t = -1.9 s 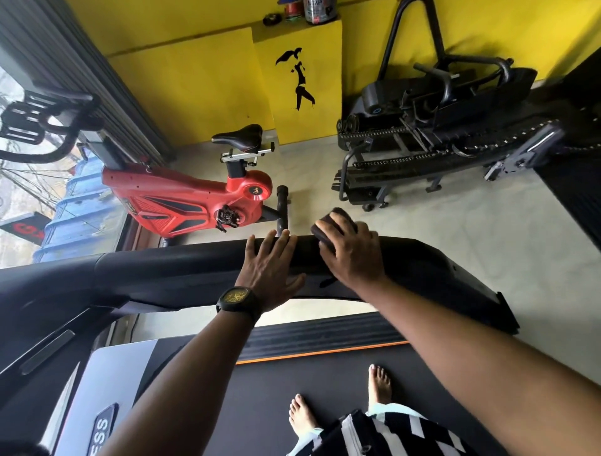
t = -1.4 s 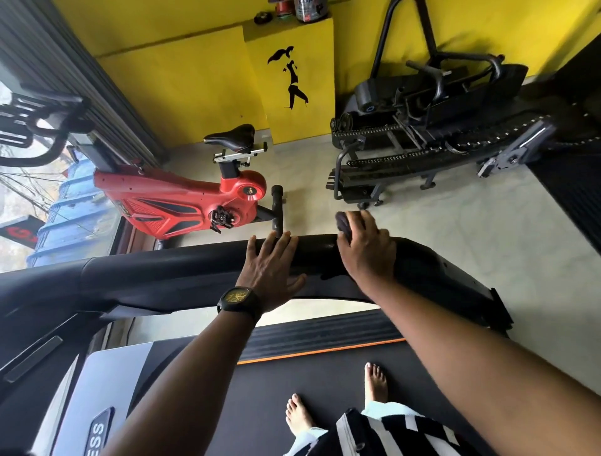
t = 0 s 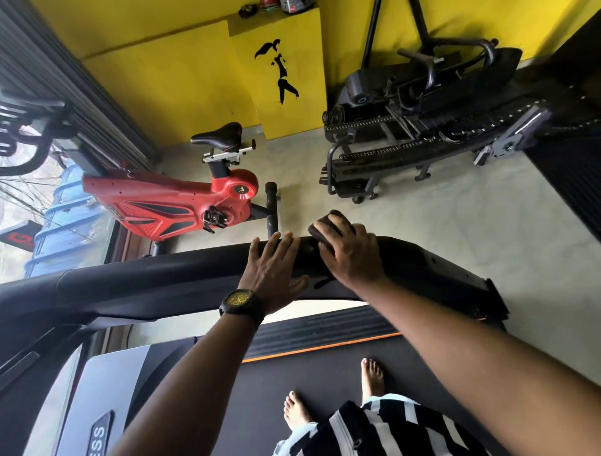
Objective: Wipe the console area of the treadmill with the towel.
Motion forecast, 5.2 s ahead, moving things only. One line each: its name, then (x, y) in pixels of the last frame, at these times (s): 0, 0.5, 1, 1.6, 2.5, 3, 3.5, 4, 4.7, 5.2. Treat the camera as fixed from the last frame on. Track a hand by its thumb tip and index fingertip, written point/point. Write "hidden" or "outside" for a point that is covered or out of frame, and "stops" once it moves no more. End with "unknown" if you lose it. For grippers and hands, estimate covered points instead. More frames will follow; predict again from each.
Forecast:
dark folded towel: (326, 227) (330, 225) (356, 232) (345, 226) (374, 223) (386, 232) (377, 227) (369, 225) (374, 228) (380, 226)
left hand: (307, 277)/(295, 240) (310, 276)/(297, 240) (316, 276)/(307, 238) (325, 275)/(318, 236) (339, 274)/(336, 235) (344, 272)/(338, 235) (345, 273)/(342, 234) (348, 272)/(346, 233) (359, 270)/(353, 237) (358, 272)/(358, 234)
right hand: (322, 244)/(323, 223) (329, 233)/(334, 215) (339, 249)/(349, 230) (342, 241)/(341, 222) (375, 229)/(378, 217) (370, 247)/(377, 230) (362, 245)/(364, 228) (369, 234)/(370, 219) (360, 242)/(359, 226) (381, 227)/(382, 215)

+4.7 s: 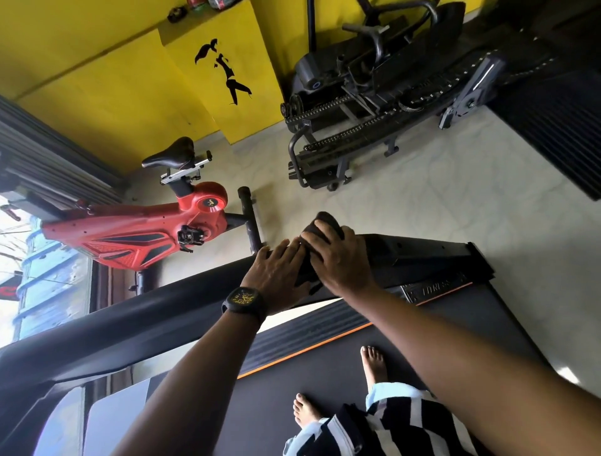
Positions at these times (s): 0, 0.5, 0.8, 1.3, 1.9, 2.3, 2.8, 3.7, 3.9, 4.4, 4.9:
dark folded towel: (321, 232) (330, 228) (335, 231) (357, 242) (344, 266) (353, 265) (358, 268) (347, 284) (353, 286) (325, 298) (328, 289)
left hand: (312, 281)/(303, 245) (313, 281)/(308, 240) (324, 280)/(318, 244) (313, 275)/(322, 243) (314, 276)/(330, 246) (314, 272)/(331, 246) (312, 270)/(330, 246) (311, 271)/(332, 247) (310, 272)/(333, 247) (302, 275)/(332, 248) (297, 277)/(331, 250)
right hand: (309, 250)/(307, 232) (330, 229)/(331, 215) (326, 244)/(326, 228) (340, 250)/(355, 229) (334, 265)/(363, 260) (342, 263)/(371, 255) (354, 268)/(380, 265) (343, 281)/(363, 280) (352, 284)/(370, 285) (316, 293)/(341, 292) (318, 293)/(347, 291)

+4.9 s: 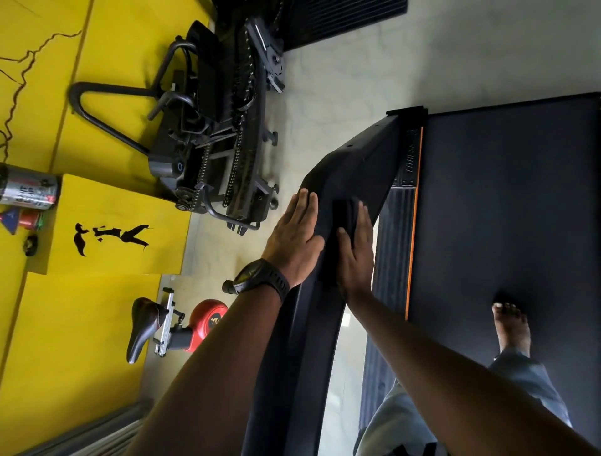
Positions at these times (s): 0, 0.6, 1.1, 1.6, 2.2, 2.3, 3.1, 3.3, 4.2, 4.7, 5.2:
dark folded towel: (348, 219) (343, 193) (348, 191) (355, 189) (355, 235) (351, 225) (340, 227) (338, 232) (353, 238) (339, 267) (335, 255)
left hand: (315, 236)/(310, 190) (318, 232)/(311, 189) (319, 231)/(312, 187) (317, 231)/(312, 186) (317, 233)/(312, 188) (315, 232)/(311, 187) (309, 236)/(311, 199) (306, 249)/(305, 212) (305, 256)/(298, 221) stops
right hand: (345, 229)/(361, 203) (337, 205)/(348, 173) (346, 198)/(359, 173) (349, 195)/(363, 171) (351, 238)/(364, 218) (344, 235)/(362, 209) (337, 239)/(350, 209) (329, 247)/(343, 214) (346, 242)/(361, 221) (337, 271)/(352, 243) (333, 270)/(348, 238)

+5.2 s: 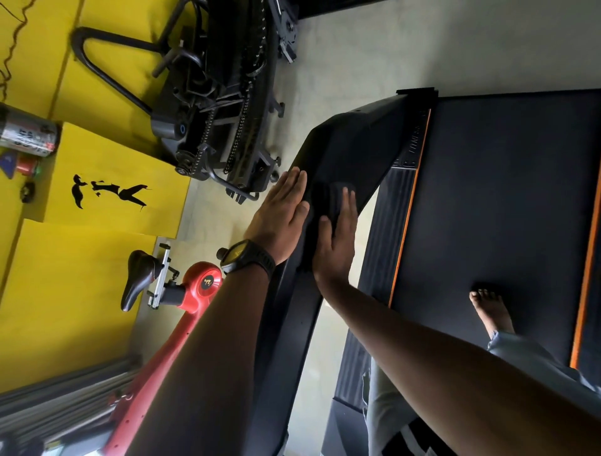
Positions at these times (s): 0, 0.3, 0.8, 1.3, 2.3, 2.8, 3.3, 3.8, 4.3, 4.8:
dark folded towel: (332, 204) (333, 189) (336, 203) (333, 212) (322, 237) (330, 232) (322, 213) (333, 189) (331, 204) (316, 243)
left hand: (302, 198)/(300, 167) (301, 198)/(298, 168) (301, 198)/(299, 168) (301, 197)/(299, 168) (296, 206)/(295, 175) (289, 235)/(282, 201) (279, 256)/(273, 221) stops
right hand: (329, 217)/(346, 190) (327, 201)/(345, 172) (332, 208)/(351, 187) (328, 222)/(345, 197) (319, 248)/(337, 219) (328, 235)/(346, 213) (307, 231)/(316, 197) (326, 197)/(338, 173) (327, 211)/(343, 190) (301, 264)/(314, 229)

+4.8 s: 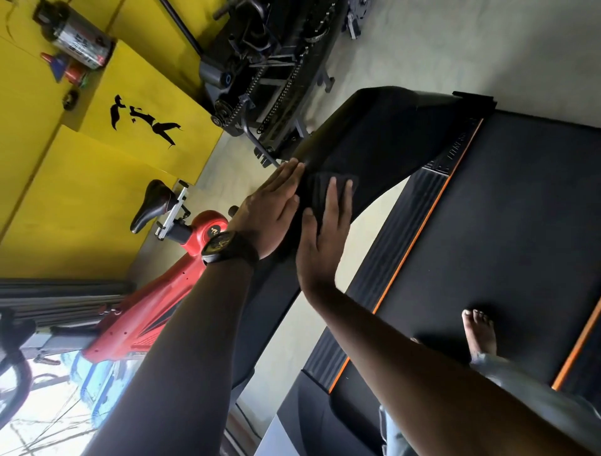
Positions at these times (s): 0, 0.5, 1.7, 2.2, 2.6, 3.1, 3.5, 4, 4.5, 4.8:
dark folded towel: (332, 195) (332, 216) (313, 195) (327, 234) (313, 257) (298, 262) (292, 264) (295, 244) (301, 214) (291, 254)
left hand: (296, 194)/(298, 160) (295, 192)/(298, 160) (278, 216)/(282, 185) (276, 220)/(276, 187) (259, 259)/(255, 222) (258, 255)/(256, 218) (258, 255)/(257, 219) (256, 254)/(258, 218) (255, 252)/(255, 217) (252, 251)/(254, 218)
right hand: (313, 210)/(334, 181) (326, 219)/(350, 200) (294, 204)/(307, 173) (318, 239)/(343, 224) (306, 261)/(329, 244) (285, 269)/(312, 244) (280, 279)/(306, 253) (282, 255)/(310, 232) (288, 226)/(311, 196) (273, 262)/(301, 235)

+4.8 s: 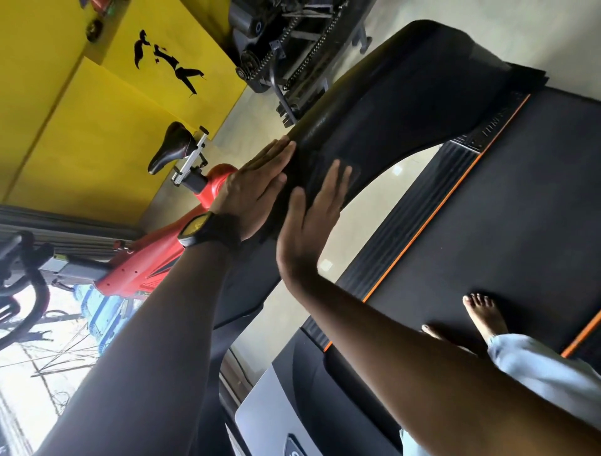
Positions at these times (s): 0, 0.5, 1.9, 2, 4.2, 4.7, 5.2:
dark folded towel: (321, 182) (308, 201) (281, 244) (284, 250) hidden hidden (266, 249)
left hand: (284, 171)/(288, 141) (267, 196)/(269, 163) (245, 210)/(249, 178) (245, 210)/(249, 178) unknown
right hand: (303, 188)/(334, 165) (296, 209)/(327, 190) (270, 249)/(300, 225) (273, 256)/(304, 238) unknown

